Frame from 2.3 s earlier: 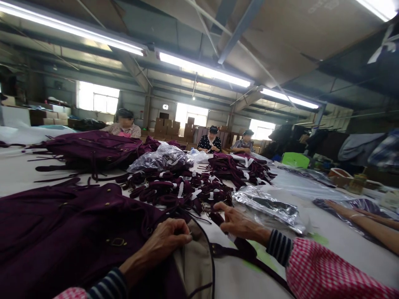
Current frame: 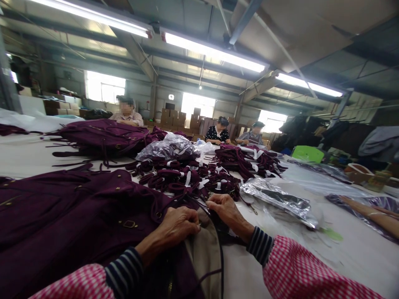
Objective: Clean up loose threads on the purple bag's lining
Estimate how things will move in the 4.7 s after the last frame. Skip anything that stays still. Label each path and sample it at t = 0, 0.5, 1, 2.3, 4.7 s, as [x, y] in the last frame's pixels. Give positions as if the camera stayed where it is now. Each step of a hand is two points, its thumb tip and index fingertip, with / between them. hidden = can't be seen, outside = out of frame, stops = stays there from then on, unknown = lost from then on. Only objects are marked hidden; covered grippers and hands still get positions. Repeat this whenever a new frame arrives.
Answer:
purple bag with beige lining: [106, 230] [103, 231] [103, 233] [103, 236] [129, 204]
purple shoulder strap with metal clips: [232, 236] [230, 235] [229, 236] [249, 236] hidden
left hand: [198, 229]/[195, 233] [198, 225]/[198, 229] [201, 216]/[202, 221] [196, 219]/[198, 225] [204, 176]/[199, 182]
right hand: [208, 204]/[208, 209] [208, 205]/[208, 205] [206, 205]/[207, 210] [196, 217]/[201, 222] [205, 190]/[200, 183]

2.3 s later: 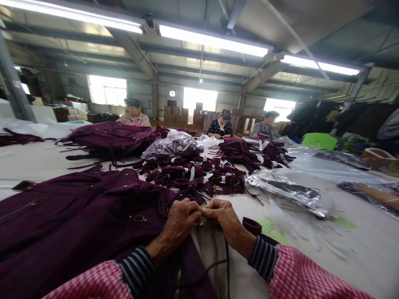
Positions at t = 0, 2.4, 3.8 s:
purple bag with beige lining: [113, 231] [136, 202] [169, 263]
purple shoulder strap with metal clips: [252, 227] hidden [328, 272]
left hand: [200, 213]/[202, 218] [207, 171]/[203, 177] [231, 213]/[229, 206]
right hand: [200, 210]/[205, 215] [209, 185]/[204, 178] outside

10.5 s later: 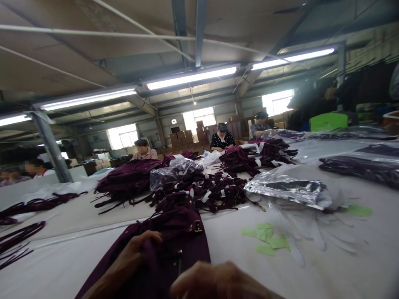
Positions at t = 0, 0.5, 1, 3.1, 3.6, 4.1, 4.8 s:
purple bag with beige lining: [159, 257] [164, 244] [153, 241] [151, 273] [149, 267] [157, 272] [153, 258]
right hand: outside [194, 274]/[189, 264] [193, 258]/[196, 259] [216, 291]/[220, 298] [215, 275]/[223, 284] [224, 282]/[216, 267] [212, 253]/[219, 264]

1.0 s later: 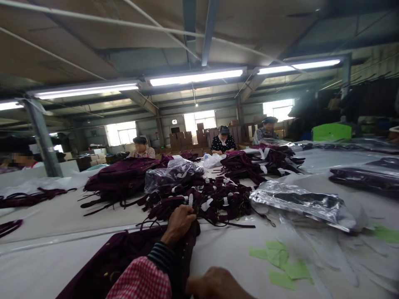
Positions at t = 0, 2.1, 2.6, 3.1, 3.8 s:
purple bag with beige lining: [140, 257] outside outside outside [137, 287]
right hand: [189, 285]/[193, 286] outside outside outside [215, 283]/[223, 298]

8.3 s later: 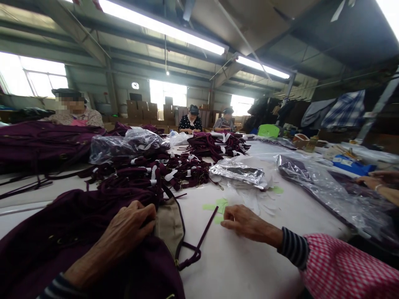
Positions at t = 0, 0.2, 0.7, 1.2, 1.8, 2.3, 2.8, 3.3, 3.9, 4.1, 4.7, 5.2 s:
purple bag with beige lining: [94, 249] [85, 255] [82, 273] [81, 280] [82, 260] [88, 254] [110, 217] [104, 225] [92, 240] [95, 240] [94, 243] [96, 239]
small light green paper slip: hidden hidden hidden hidden hidden hidden hidden hidden hidden hidden [168, 217] [151, 233]
left hand: [152, 219]/[152, 222] [150, 219]/[149, 223] [151, 216]/[150, 222] [149, 217]/[149, 223] [152, 230]/[149, 238] [141, 237]/[139, 252] unknown
right hand: [227, 223]/[230, 225] [226, 224]/[227, 227] [195, 231]/[193, 231] [166, 238]/[168, 238] [168, 219]/[156, 222] [170, 230]/[151, 235] [163, 241]/[149, 234] [201, 205]/[193, 207] [208, 209]/[208, 213] [208, 208]/[209, 212] [173, 215]/[176, 218] [152, 226]/[157, 229]

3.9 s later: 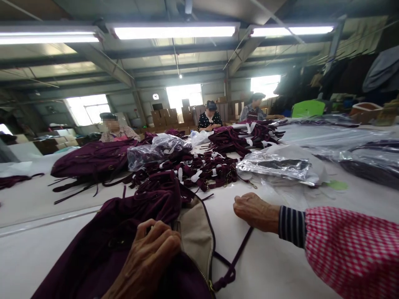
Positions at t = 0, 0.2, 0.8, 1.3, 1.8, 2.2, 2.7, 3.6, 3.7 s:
purple bag with beige lining: [131, 248] [134, 247] [134, 250] [135, 245] [134, 247] [134, 251] [140, 252] [133, 267] [134, 267]
small light green paper slip: hidden hidden [198, 222] [184, 238] hidden hidden hidden hidden hidden
left hand: [176, 246]/[178, 260] [176, 247]/[181, 260] [178, 247]/[184, 258] [182, 246]/[182, 260] [183, 246]/[183, 260] [185, 241]/[183, 256] [184, 256]/[180, 270] [182, 261]/[192, 261] [181, 252]/[194, 252]
right hand: [242, 211]/[242, 216] [241, 210]/[243, 215] [203, 221]/[206, 223] [184, 231]/[190, 235] unknown

